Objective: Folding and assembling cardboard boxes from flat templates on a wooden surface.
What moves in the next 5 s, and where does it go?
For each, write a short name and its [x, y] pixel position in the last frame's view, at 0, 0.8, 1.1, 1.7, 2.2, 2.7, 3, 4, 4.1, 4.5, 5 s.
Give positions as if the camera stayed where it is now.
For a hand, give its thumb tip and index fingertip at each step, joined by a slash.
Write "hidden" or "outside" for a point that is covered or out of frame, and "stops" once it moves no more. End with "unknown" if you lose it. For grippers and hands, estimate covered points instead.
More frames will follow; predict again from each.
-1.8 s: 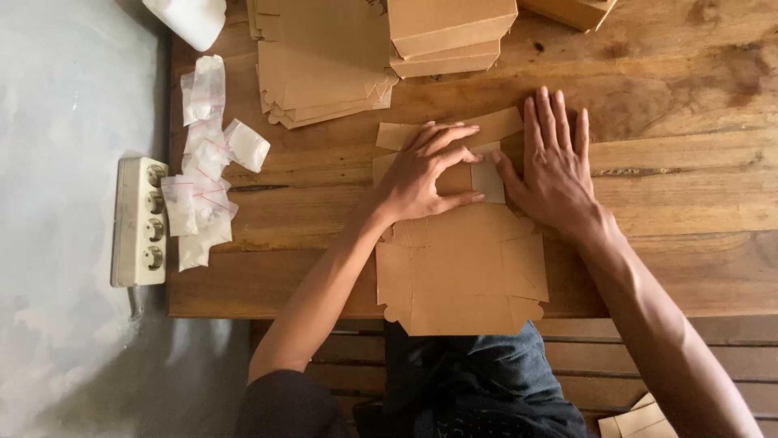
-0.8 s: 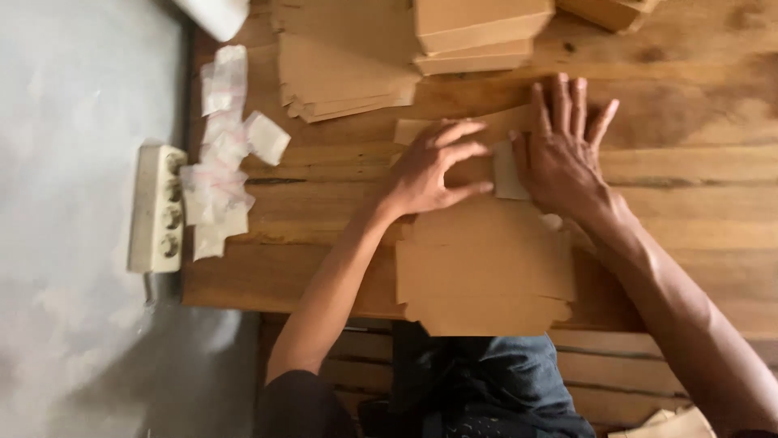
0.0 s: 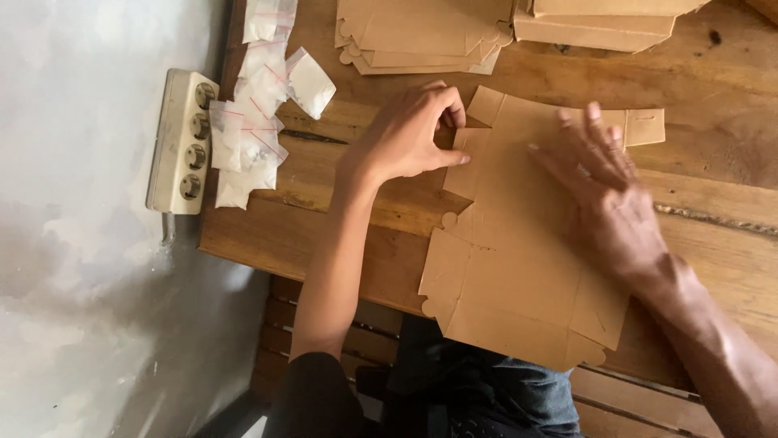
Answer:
left hand: [464, 164]/[454, 134] [487, 175]/[496, 118] [477, 208]/[479, 55] [494, 155]/[460, 36] [488, 172]/[443, 101] [478, 181]/[419, 131] [485, 154]/[431, 103] [478, 201]/[428, 152] [478, 196]/[428, 147] [490, 129]/[449, 81] [479, 174]/[439, 124]
right hand: [605, 187]/[533, 145] [518, 206]/[509, 149] [519, 206]/[510, 147] [521, 208]/[514, 147] [522, 206]/[516, 147] [522, 211]/[521, 147] [521, 213]/[522, 161] [512, 213]/[510, 178] stops

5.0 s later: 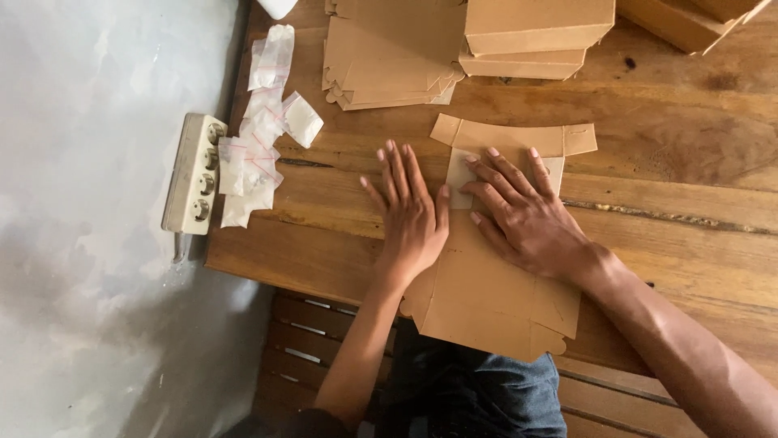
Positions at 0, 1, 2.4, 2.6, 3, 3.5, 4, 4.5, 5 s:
left hand: [444, 188]/[406, 147] [451, 161]/[416, 118] [451, 145]/[410, 107] [449, 174]/[407, 135] [445, 210]/[401, 173] [447, 182]/[406, 142] [453, 175]/[415, 133] [453, 181]/[411, 140] [492, 218]/[433, 145]
right hand: [471, 217]/[466, 186] [469, 220]/[466, 185] [469, 220]/[467, 190] [472, 219]/[470, 192] [474, 220]/[468, 190] [468, 220]/[469, 189] [469, 216]/[465, 186] [471, 217]/[467, 188] [519, 201]/[514, 163]

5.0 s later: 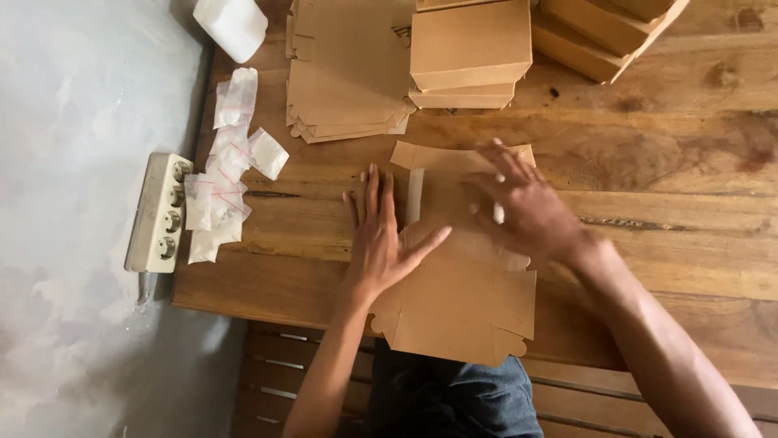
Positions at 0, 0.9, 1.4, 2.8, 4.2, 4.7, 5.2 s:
flat brown cardboard box template: [457, 249] [436, 194] [445, 236] [443, 239] [455, 237] stops
left hand: [449, 233]/[391, 170] [382, 243]/[414, 225] [476, 279]/[482, 241] [429, 163]/[441, 200] [488, 260]/[487, 205] [493, 263]/[496, 180] [490, 263]/[488, 216]
right hand: [472, 216]/[464, 182] [585, 127]/[574, 110] [520, 171]/[508, 153] [489, 200]/[490, 202] [535, 263]/[539, 228] [526, 236]/[530, 220] [497, 245]/[490, 233]

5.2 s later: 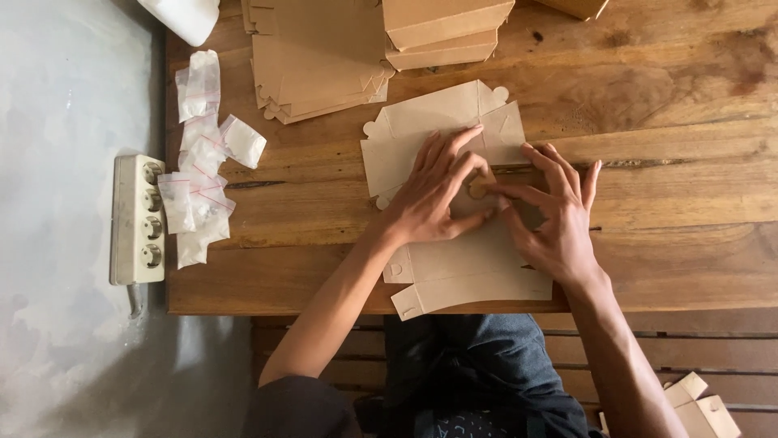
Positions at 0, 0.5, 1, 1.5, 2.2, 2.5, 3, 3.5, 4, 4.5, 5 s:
left hand: [493, 221]/[486, 173] [481, 185]/[462, 128] [480, 185]/[454, 118] stops
right hand: [499, 201]/[490, 190] [479, 173]/[537, 118] [485, 169]/[538, 108] [500, 201]/[545, 140] [486, 171]/[537, 111] [499, 194]/[540, 139] [505, 212]/[539, 163] [481, 153]/[524, 100] [500, 200]/[534, 148] [493, 183]/[529, 133] [487, 176]/[527, 123]

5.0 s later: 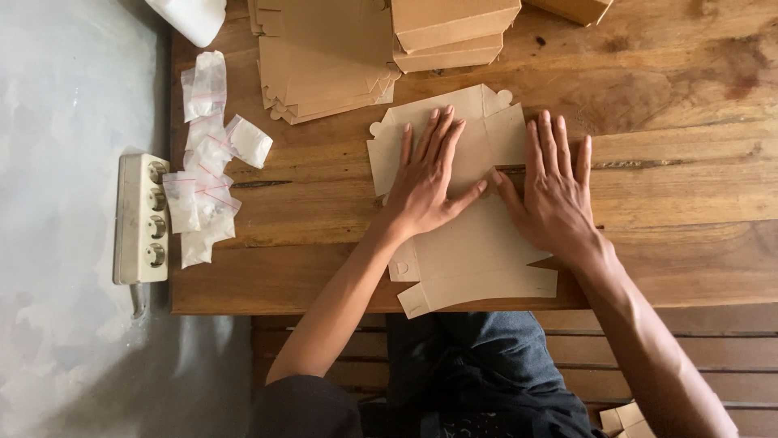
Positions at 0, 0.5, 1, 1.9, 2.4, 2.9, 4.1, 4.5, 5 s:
flat brown cardboard box template: [463, 202] [463, 202] [459, 198] [455, 183] [456, 187] [461, 191] stops
left hand: [485, 187]/[462, 123] [488, 186]/[463, 124] [405, 138]/[400, 140] [380, 192]/[379, 193] [388, 198]/[384, 192] [412, 202]/[412, 184] [416, 165]/[372, 130] [413, 199]/[359, 166] [410, 198]/[349, 177]
right hand: [492, 175]/[530, 124] [497, 183]/[539, 130] [485, 192]/[443, 132] [489, 173]/[445, 127] [483, 170]/[445, 128] [472, 177]/[444, 135] [458, 204]/[432, 201] stops

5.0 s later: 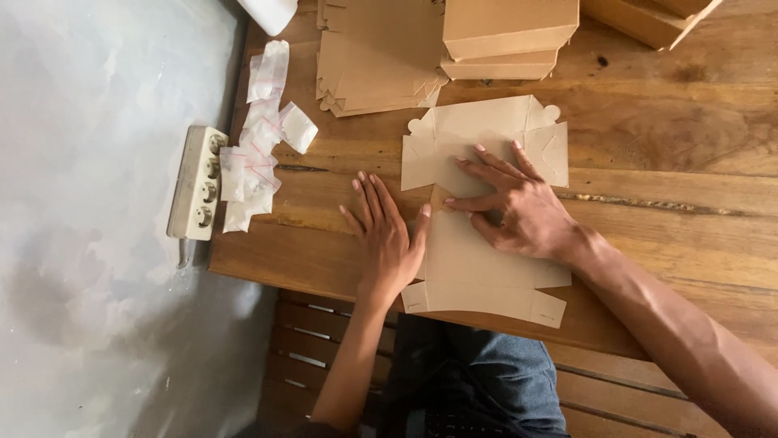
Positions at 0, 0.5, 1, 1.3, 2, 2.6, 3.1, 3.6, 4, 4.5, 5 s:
flat brown cardboard box template: [484, 211] [484, 209] [483, 210] [485, 210] [483, 208] [484, 211] [483, 211] [484, 212] [489, 244] [481, 201] [487, 222]
left hand: [429, 207]/[375, 177] [442, 162]/[386, 131] [425, 221]/[368, 189] [427, 223]/[369, 193] [437, 183]/[381, 152] [431, 211]/[371, 183] [442, 169]/[385, 139] [420, 206]/[443, 197] [407, 242]/[415, 234] [412, 221]/[407, 225] [515, 193]/[500, 186]
right hand: [475, 218]/[450, 210] [476, 220]/[450, 209] [477, 219]/[450, 211] [477, 218]/[448, 210] [473, 218]/[449, 210] [477, 219]/[451, 212] [477, 218]/[451, 209] [529, 207]/[500, 187] [591, 203]/[560, 218] [543, 205]/[547, 207] [558, 195]/[561, 234]

